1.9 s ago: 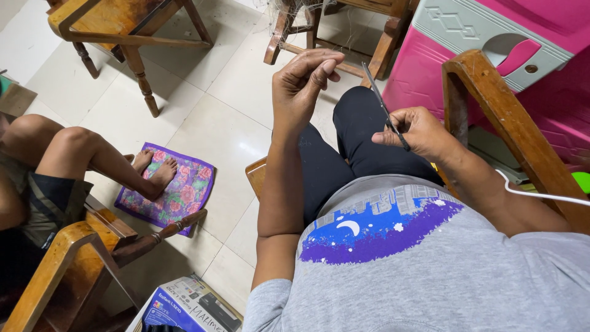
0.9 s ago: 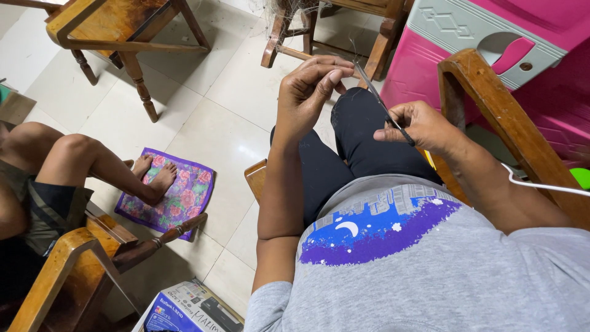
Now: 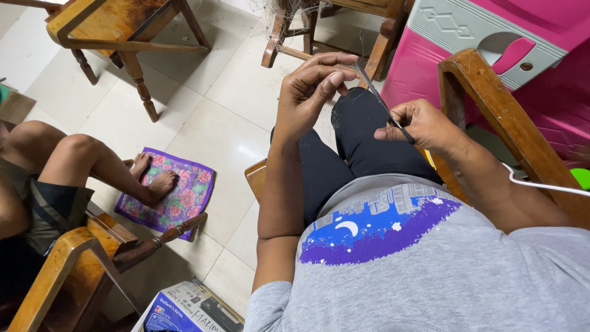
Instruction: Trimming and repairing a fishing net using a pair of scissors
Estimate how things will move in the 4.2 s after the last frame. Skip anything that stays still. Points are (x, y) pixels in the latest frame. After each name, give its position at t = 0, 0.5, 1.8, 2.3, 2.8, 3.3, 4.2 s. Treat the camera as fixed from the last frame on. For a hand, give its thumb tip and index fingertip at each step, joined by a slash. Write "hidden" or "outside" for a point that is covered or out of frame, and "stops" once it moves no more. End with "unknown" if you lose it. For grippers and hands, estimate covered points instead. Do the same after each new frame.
black-handled metal scissors: (385, 107) (386, 107) (399, 26) (406, 22) (410, 33) (408, 33) (383, 46)
thin translucent fishing net: (307, 18) (308, 20) (309, 17) (303, 18) (299, 19) (299, 21) (316, 41)
left hand: (339, 74)/(355, 77) (341, 75)/(356, 78) (343, 77)/(357, 78) (344, 77)/(355, 76) (334, 67)/(346, 60) (326, 63)/(339, 58) (309, 57)/(322, 49)
right hand: (375, 135)/(407, 130) (376, 135)/(408, 131) (358, 62)/(382, 46) (359, 52)/(391, 38) (363, 60)/(386, 48) (361, 59)/(383, 47) (337, 73)/(362, 59)

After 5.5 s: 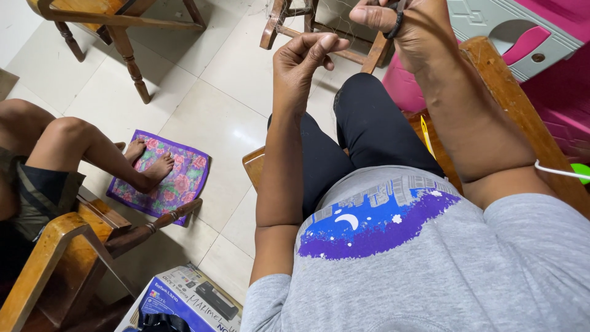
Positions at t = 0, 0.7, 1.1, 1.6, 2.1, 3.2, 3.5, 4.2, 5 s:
black-handled metal scissors: (398, 11) (387, 21) (384, 27) (384, 17) (387, 14) (379, 23) (379, 22) (376, 25) (372, 36)
left hand: (330, 39)/(338, 44) (324, 35)/(334, 35) (319, 32)/(326, 32) (300, 25)/(330, 23) (335, 40)/(341, 35) (325, 37)/(332, 34) (325, 37)/(331, 33) (322, 36)/(327, 33) (320, 38)/(326, 33)
right hand: (354, 13)/(365, 7) (344, 33)/(370, 24) (339, 56)/(363, 44) (339, 35)/(366, 24) (346, 24)/(372, 16) (335, 43)/(365, 33) (335, 42)/(365, 31) (331, 48)/(361, 35) (334, 65)/(355, 55)

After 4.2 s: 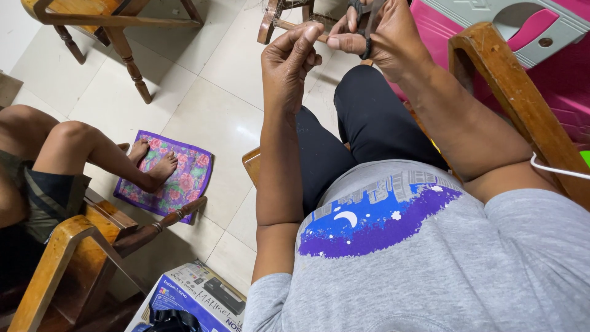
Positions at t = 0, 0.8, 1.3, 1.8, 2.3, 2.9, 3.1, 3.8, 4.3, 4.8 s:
black-handled metal scissors: (371, 18) (368, 29) (372, 69) (374, 70) (373, 73) (374, 73) (376, 73) (369, 72) stops
thin translucent fishing net: (324, 17) (323, 21) (311, 27) (317, 29) (322, 32) (325, 31) stops
left hand: (315, 32)/(320, 28) (313, 34)/(319, 28) (298, 32)/(304, 28) (306, 36)/(313, 33) (311, 39)/(318, 36) stops
right hand: (324, 44)/(356, 29) (329, 61)/(351, 49) (382, 90)/(404, 64) (407, 81)/(408, 66) (403, 81)/(411, 70) (404, 78)/(412, 69) (415, 76)/(414, 67) (410, 79)/(405, 68) stops

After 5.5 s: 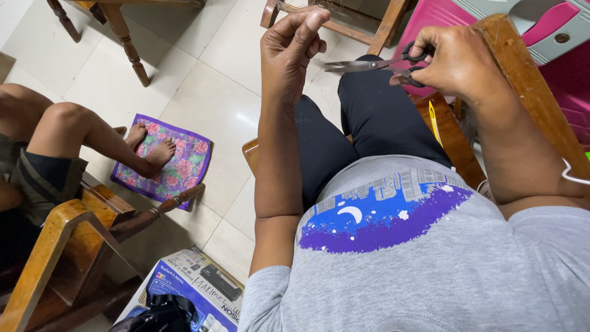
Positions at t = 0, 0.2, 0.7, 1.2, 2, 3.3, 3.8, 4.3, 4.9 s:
black-handled metal scissors: (376, 65) (371, 68) (368, 78) (369, 76) (370, 76) (372, 83) (371, 83) (382, 76) (393, 76)
thin translucent fishing net: (334, 13) (333, 11) (327, 5) (326, 4) outside outside outside outside outside
left hand: (318, 18)/(327, 18) (317, 18)/(326, 17) (312, 17)/(322, 18) (310, 16)/(321, 18) (309, 16)/(320, 14) (297, 12)/(311, 10) (299, 14)/(310, 14) (298, 13)/(315, 5) (313, 14)/(344, 7)
right hand: (414, 73)/(414, 61) (397, 82)/(407, 69) (377, 104)/(399, 88) (376, 100)/(400, 86) (377, 100)/(399, 88) (368, 114)/(396, 104) (367, 113)/(397, 103) (392, 103)/(406, 94) (391, 111)/(413, 98)

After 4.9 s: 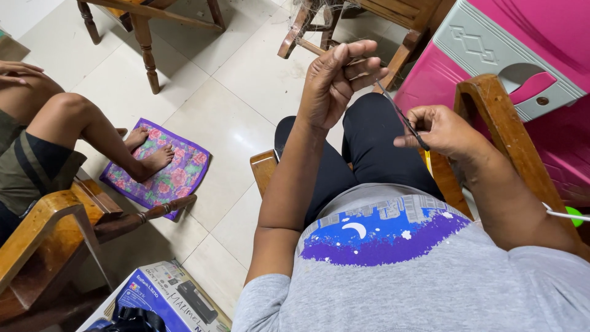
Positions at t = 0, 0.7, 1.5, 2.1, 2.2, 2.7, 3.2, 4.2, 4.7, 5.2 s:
black-handled metal scissors: (400, 113) (394, 112) (389, 121) (383, 113) stops
left hand: (343, 50)/(370, 49) (347, 53)/(372, 56) (328, 45)/(351, 43) (336, 46)/(359, 46) (339, 46)/(363, 47) (345, 49)/(368, 49) (346, 49)/(369, 49) (347, 50)/(374, 49) (344, 48)/(371, 46) (342, 47)/(368, 45)
right hand: (395, 144)/(416, 134) (390, 144)/(415, 140) (387, 153)/(413, 146) (381, 147)/(410, 138) (382, 147)/(410, 138) (378, 144)/(406, 140) (376, 142)/(409, 138) (379, 146)/(403, 141) stops

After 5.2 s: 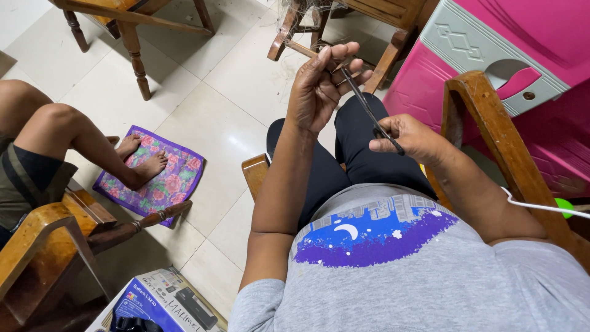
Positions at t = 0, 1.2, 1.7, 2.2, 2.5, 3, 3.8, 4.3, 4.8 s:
black-handled metal scissors: (371, 113) (369, 116) (368, 112) (367, 114) (379, 115) (376, 108) (375, 106) (374, 105) (430, 94)
left hand: (326, 51)/(351, 48) (321, 51)/(344, 49) (326, 51)/(352, 47) (325, 51)/(352, 49) (318, 45)/(362, 50) (321, 47)/(371, 56) (324, 47)/(373, 55) (323, 47)/(373, 56) (333, 50)/(379, 62)
right hand: (369, 147)/(393, 139) (369, 149)/(396, 142) (366, 145)/(395, 138) (368, 147)/(395, 141) (375, 147)/(401, 143) (371, 141)/(387, 139) (369, 137)/(400, 137) (369, 136)/(403, 136) (389, 106)/(412, 103)

